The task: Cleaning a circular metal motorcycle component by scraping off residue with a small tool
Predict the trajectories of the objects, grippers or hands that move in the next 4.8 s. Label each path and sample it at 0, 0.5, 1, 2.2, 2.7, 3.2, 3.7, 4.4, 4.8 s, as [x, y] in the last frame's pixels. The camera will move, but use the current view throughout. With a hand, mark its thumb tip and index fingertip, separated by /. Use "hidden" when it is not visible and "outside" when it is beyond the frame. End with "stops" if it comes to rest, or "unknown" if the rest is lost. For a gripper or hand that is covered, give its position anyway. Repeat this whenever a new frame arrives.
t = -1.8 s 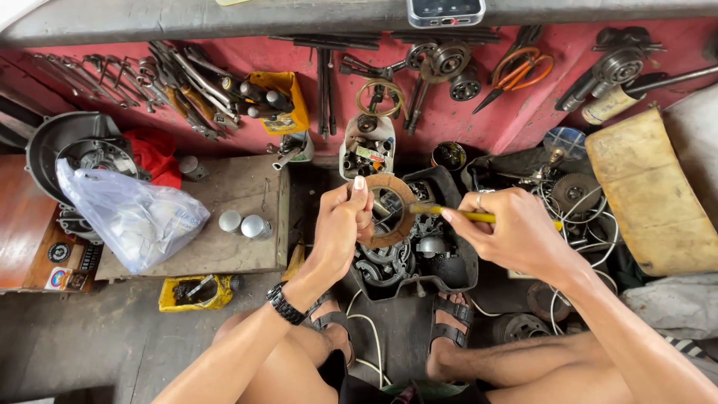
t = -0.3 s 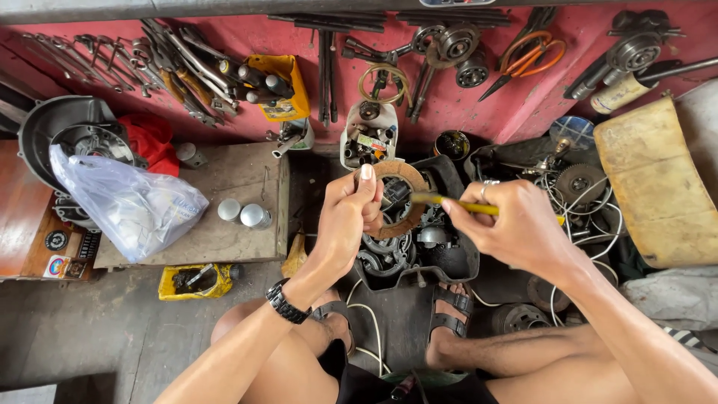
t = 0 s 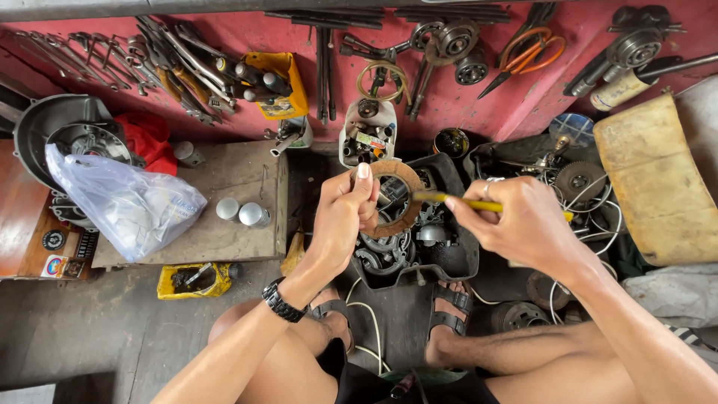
brown clutch friction ring: [386, 199] [388, 198] [386, 196] [382, 193] [374, 184] [382, 188] [386, 193] [385, 194] [377, 187]
yellow-handled small brush: [490, 206] [489, 208] [486, 213] [474, 229] [476, 226] [471, 231] [468, 228] [479, 230] [483, 232]
left hand: [365, 168]/[377, 201] [364, 166]/[377, 201] [362, 163]/[375, 199] [353, 162]/[368, 194] [341, 158]/[358, 189] [352, 159]/[366, 192] [357, 160]/[370, 194] [355, 163]/[369, 194] [346, 158]/[359, 190]
right hand: [457, 202]/[470, 222] [452, 202]/[468, 222] [448, 208]/[462, 227] [442, 218]/[448, 240] [446, 217]/[456, 232] [432, 218]/[453, 229] [433, 216]/[447, 226] [443, 216]/[459, 228] [449, 221]/[470, 232]

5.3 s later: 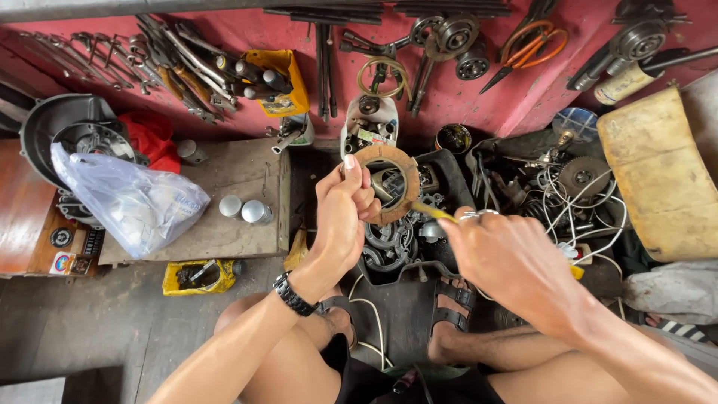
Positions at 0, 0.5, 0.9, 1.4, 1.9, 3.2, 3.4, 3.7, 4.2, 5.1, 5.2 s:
brown clutch friction ring: [383, 185] [386, 188] [388, 187] [395, 196] [394, 194] stops
yellow-handled small brush: [491, 236] [482, 222] [487, 229] [509, 207] [511, 192] [497, 194] [491, 201] [497, 193] [500, 200] [513, 186] [496, 200]
left hand: [353, 155]/[366, 186] [360, 156]/[372, 189] [360, 155]/[374, 188] [377, 164]/[379, 199] [374, 162]/[388, 198] [370, 162]/[384, 198] stops
right hand: [447, 223]/[468, 237] [440, 213]/[462, 219] [446, 220]/[465, 230] [464, 205]/[490, 225] [463, 195]/[487, 204] [452, 198]/[475, 207] [445, 202]/[470, 215] [454, 193]/[475, 206] [454, 200]/[475, 212] [463, 184]/[493, 193] [448, 201]/[471, 211]

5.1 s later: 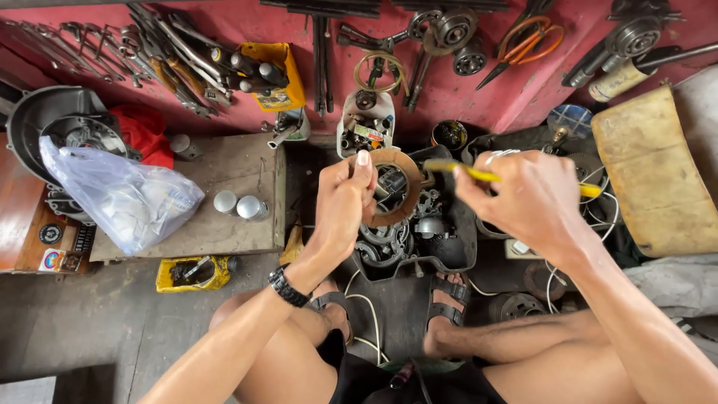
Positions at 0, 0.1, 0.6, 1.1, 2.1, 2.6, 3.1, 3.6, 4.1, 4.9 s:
yellow-handled small brush: [510, 180] [494, 194] [510, 185] [515, 179] [493, 192] [488, 199] [487, 199] [497, 194] [488, 203] [490, 200]
right hand: [461, 177]/[490, 186] [446, 195]/[469, 205] [463, 183]/[482, 196] [469, 181]/[495, 189] [448, 191]/[470, 206] [443, 201]/[464, 214] [446, 202]/[462, 221] [455, 193]/[480, 208] [444, 201]/[468, 216] [447, 200]/[471, 211]

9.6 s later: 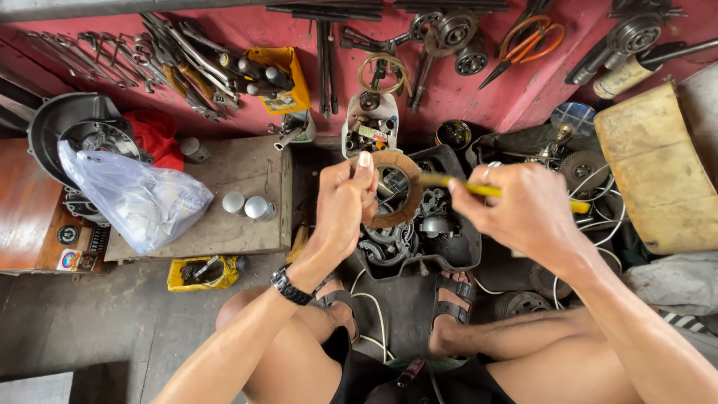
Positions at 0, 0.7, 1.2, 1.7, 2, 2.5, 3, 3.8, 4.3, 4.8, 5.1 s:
yellow-handled small brush: [503, 193] [500, 195] [506, 190] [503, 194] [503, 191] [491, 196] [490, 196] [486, 202] [501, 186] stops
right hand: [455, 185]/[476, 206] [450, 189]/[473, 211] [461, 185]/[491, 202] [458, 190]/[481, 210] [459, 190]/[484, 205] [445, 198]/[467, 217] [446, 198]/[469, 213] [444, 206]/[478, 223] [454, 183]/[475, 197] stops

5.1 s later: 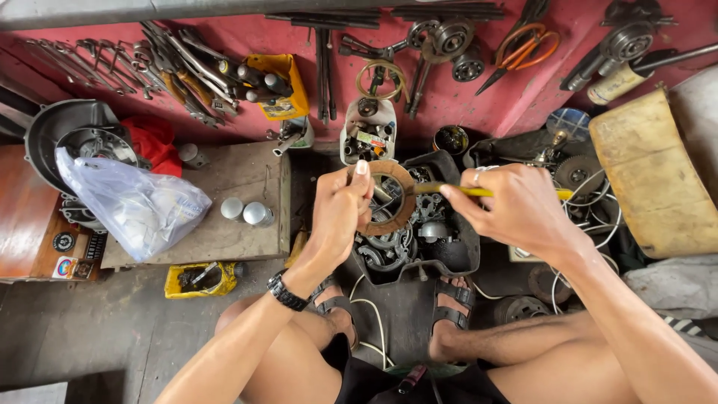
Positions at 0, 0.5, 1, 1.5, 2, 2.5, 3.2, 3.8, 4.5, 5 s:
yellow-handled small brush: [492, 192] [472, 201] [480, 207] [488, 197] [493, 195] [492, 199] [477, 212] [474, 217] [473, 216] [478, 209]
right hand: [451, 190]/[470, 206] [436, 199]/[455, 216] [442, 206]/[463, 221] [448, 194]/[466, 212] [450, 192]/[473, 209] [451, 194]/[474, 212] [437, 202]/[454, 223] [429, 210]/[455, 223] [432, 203]/[453, 221] [436, 199]/[461, 213]

